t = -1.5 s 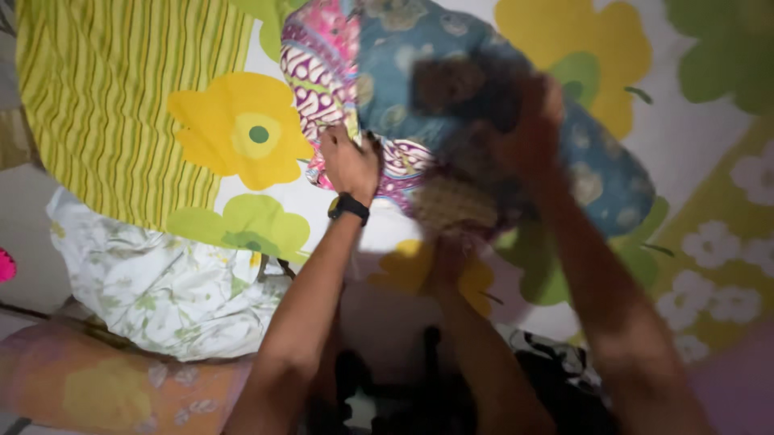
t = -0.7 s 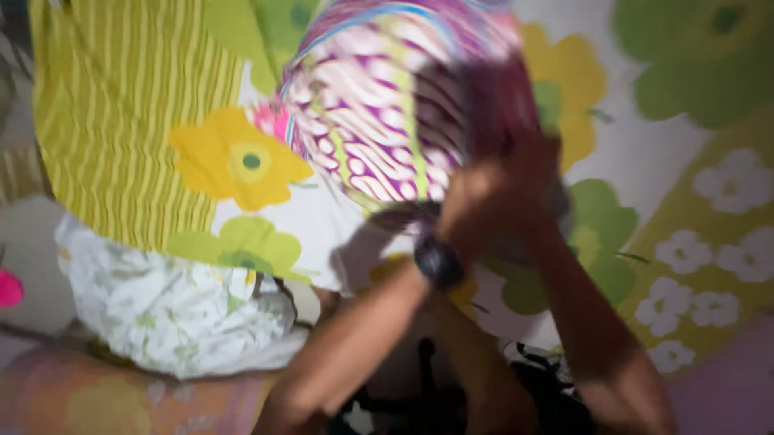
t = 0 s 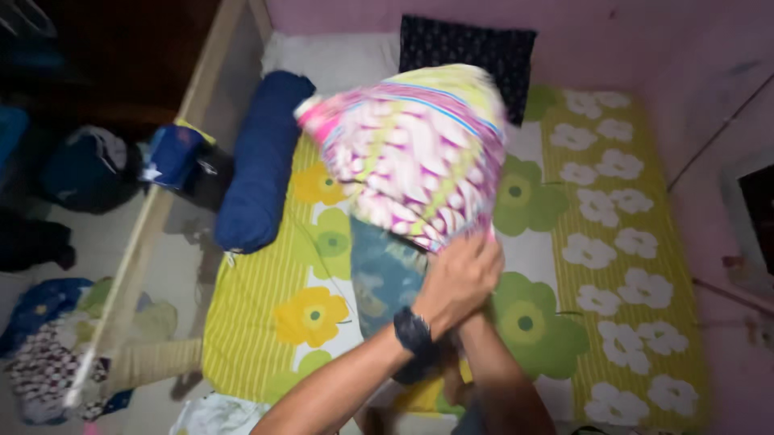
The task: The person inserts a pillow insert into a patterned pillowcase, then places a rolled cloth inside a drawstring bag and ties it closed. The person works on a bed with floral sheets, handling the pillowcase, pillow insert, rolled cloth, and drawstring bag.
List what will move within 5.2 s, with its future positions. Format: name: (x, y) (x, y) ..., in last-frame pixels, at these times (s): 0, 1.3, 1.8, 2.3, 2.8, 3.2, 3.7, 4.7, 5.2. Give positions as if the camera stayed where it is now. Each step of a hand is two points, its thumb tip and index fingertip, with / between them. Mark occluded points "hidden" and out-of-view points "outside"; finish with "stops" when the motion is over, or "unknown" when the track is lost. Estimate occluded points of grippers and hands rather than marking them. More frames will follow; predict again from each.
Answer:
teal bolster pillow insert: (389, 278) (509, 334) (437, 300) (434, 309) (455, 310) (455, 330) (489, 333) outside (426, 368)
pink patterned drawstring pillowcase: (411, 151) (434, 130) (391, 175) (391, 150) (414, 166) (439, 195) (451, 139) (449, 322) (455, 301)
left hand: (484, 269)/(486, 259) (441, 278)/(418, 252) (374, 280)/(371, 268) (378, 286)/(365, 263) (438, 223)/(445, 203) (417, 313)/(380, 286) (439, 355)/(419, 315) (426, 344)/(430, 335) (420, 397)/(413, 374)
right hand: (447, 234)/(465, 226) (497, 232)/(535, 179) (490, 201)/(476, 165) (432, 237)/(434, 221) (445, 241)/(449, 213) (473, 234)/(488, 199) (510, 133)/(524, 111) (481, 317)/(482, 312) (467, 342)/(458, 337)

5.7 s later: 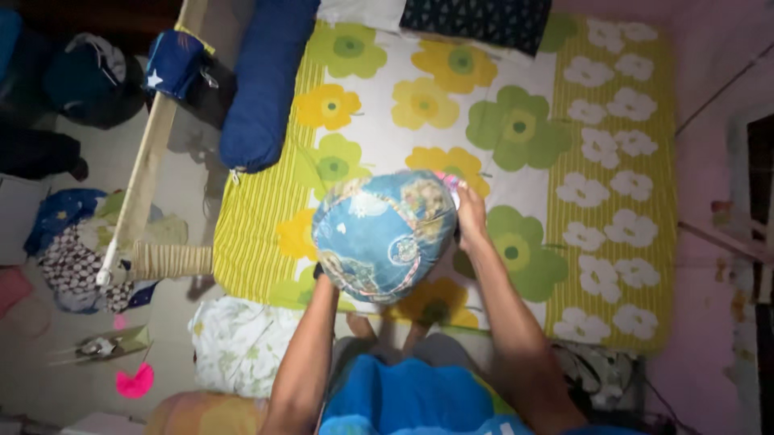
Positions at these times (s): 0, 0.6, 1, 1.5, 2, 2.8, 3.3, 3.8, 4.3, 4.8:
teal bolster pillow insert: (385, 236) (411, 201) (399, 237) (391, 237) (381, 236) (398, 220) hidden hidden hidden hidden
pink patterned drawstring pillowcase: (447, 184) (399, 262) (407, 235) (409, 236) (383, 238) (395, 218) (379, 208) (387, 205) (386, 226) (400, 235)
left hand: (360, 207)/(368, 194) (352, 196)/(355, 191) (335, 215)/(338, 222) (407, 283)/(407, 250) (378, 262)/(374, 252) (380, 259)/(386, 253) (379, 233)/(388, 220) (372, 246)/(390, 223) (396, 276)/(401, 248) (404, 247)/(404, 240)
right hand: (455, 177)/(443, 173) (473, 178)/(460, 179) (476, 190)/(463, 191) (469, 212)/(449, 212) (417, 245)/(428, 216) (383, 261)/(387, 254) (393, 313)/(396, 311) (413, 324)/(414, 322) (404, 282)/(403, 288) (398, 302)/(397, 313)

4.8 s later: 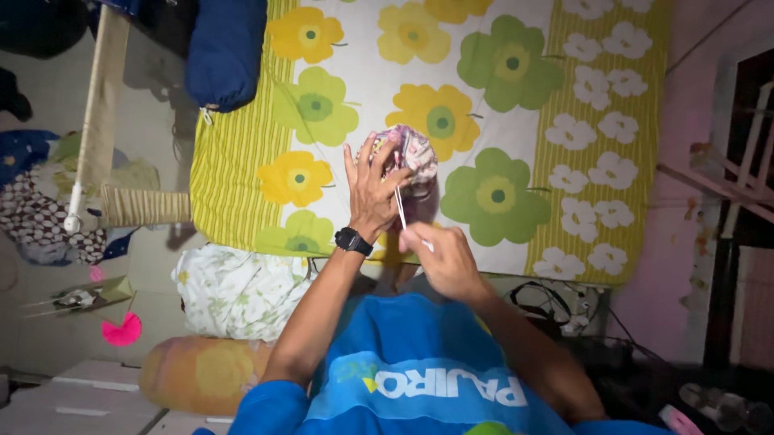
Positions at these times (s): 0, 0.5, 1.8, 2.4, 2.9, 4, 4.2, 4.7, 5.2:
pink patterned drawstring pillowcase: (405, 166) (403, 186) (358, 235) (387, 202) (384, 234) (387, 230) stops
left hand: (406, 180)/(406, 173) (388, 178)/(386, 181) (357, 215)/(366, 215) (350, 209)/(354, 194) (352, 281)/(349, 271) (359, 221)/(373, 209) (372, 218)/(380, 210) (373, 210)/(375, 209) (366, 200)/(364, 197)
right hand: (407, 234)/(405, 246) (476, 178)/(470, 180) (378, 193)/(376, 194) (382, 218)/(380, 218) (374, 264)/(371, 264) (386, 217)/(385, 215) (383, 220)/(382, 216) (382, 213)/(383, 205) (372, 207)/(375, 204)

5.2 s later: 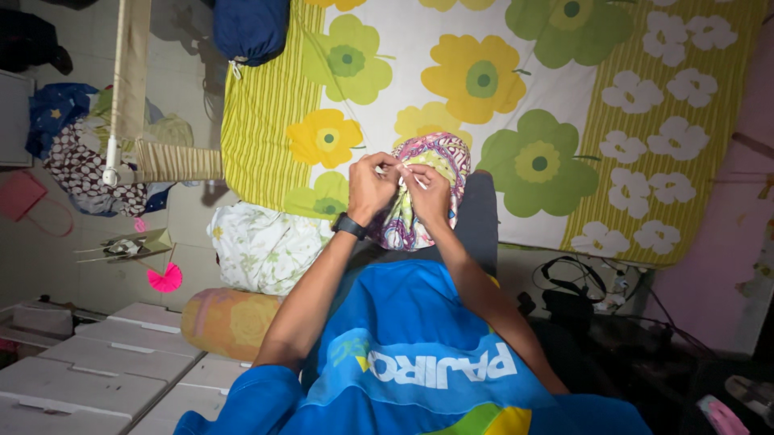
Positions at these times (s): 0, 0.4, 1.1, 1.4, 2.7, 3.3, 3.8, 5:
teal bolster pillow insert: hidden hidden hidden hidden hidden (360, 94) (437, 174) (427, 228)
pink patterned drawstring pillowcase: (417, 193) (414, 192) (415, 193) (415, 191) (396, 175) (429, 117) (444, 127) (428, 178)
left hand: (397, 164)/(395, 161) (392, 160)/(391, 160) (396, 155)/(396, 154) (396, 156)/(396, 157) (313, 301)/(314, 297) (332, 108)/(344, 92) (393, 159)/(399, 171) (397, 208)/(408, 192)
right hand: (403, 171)/(406, 169) (401, 179)/(399, 177) (412, 185)/(413, 183) (415, 186)/(415, 184) (481, 119)/(464, 112) (429, 159)/(431, 127) (471, 167)/(471, 185) (458, 186)/(457, 194)

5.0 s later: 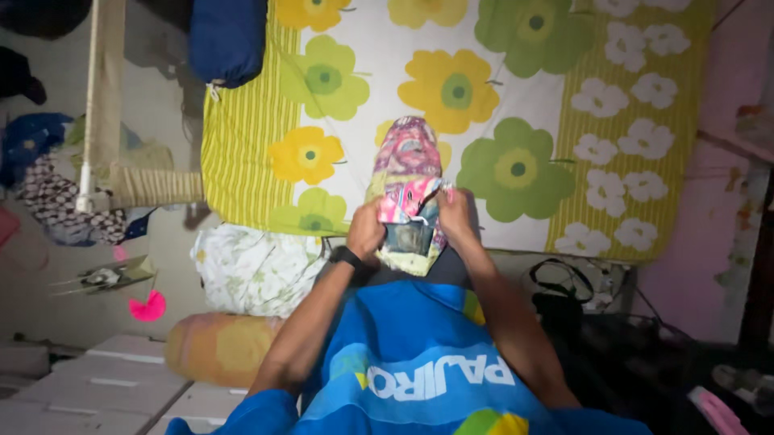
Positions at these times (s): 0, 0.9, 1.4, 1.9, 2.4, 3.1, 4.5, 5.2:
teal bolster pillow insert: (409, 237) (407, 196) (394, 203) (418, 174) hidden hidden hidden hidden
pink patterned drawstring pillowcase: (406, 187) (396, 164) (402, 212) (415, 195) (422, 191) (387, 207) (388, 199) (382, 193)
left hand: (377, 219)/(387, 203) (380, 160)/(389, 142) (374, 193)/(380, 168) (404, 151)/(404, 123) (428, 155)/(438, 160) (405, 207)/(412, 205) (368, 209)/(366, 215) (386, 194)/(385, 185)
right hand: (437, 194)/(437, 202) (409, 157)/(408, 136) (407, 140)/(413, 135) (442, 48)/(446, 51) outside/(551, 2) (406, 209)/(390, 189) (397, 194)/(399, 197) (401, 194)/(400, 192)

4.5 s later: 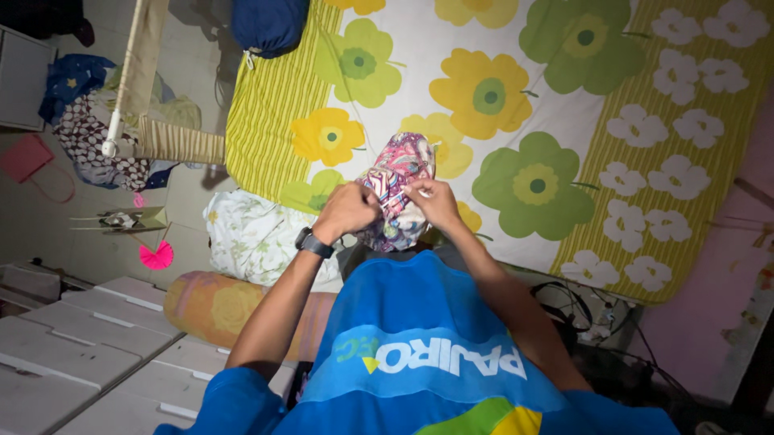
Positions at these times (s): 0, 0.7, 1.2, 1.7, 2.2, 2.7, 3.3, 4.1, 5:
pink patterned drawstring pillowcase: (394, 193) (390, 186) (390, 183) (393, 191) (387, 191) (393, 195) (420, 214) (453, 169) outside
left hand: (371, 199)/(369, 205) (393, 188)/(393, 179) (393, 193)/(393, 189) (374, 180)/(380, 169) (359, 164)/(358, 164) (355, 168)/(354, 169) (418, 204)/(432, 182) (344, 206)/(366, 179) outside
right hand: (406, 190)/(407, 193) (408, 191)/(408, 189) (402, 191)/(403, 190) (378, 187)/(378, 161) (375, 184)/(376, 181) (381, 200)/(381, 199) (468, 204)/(440, 200) (534, 156)/(509, 141) outside

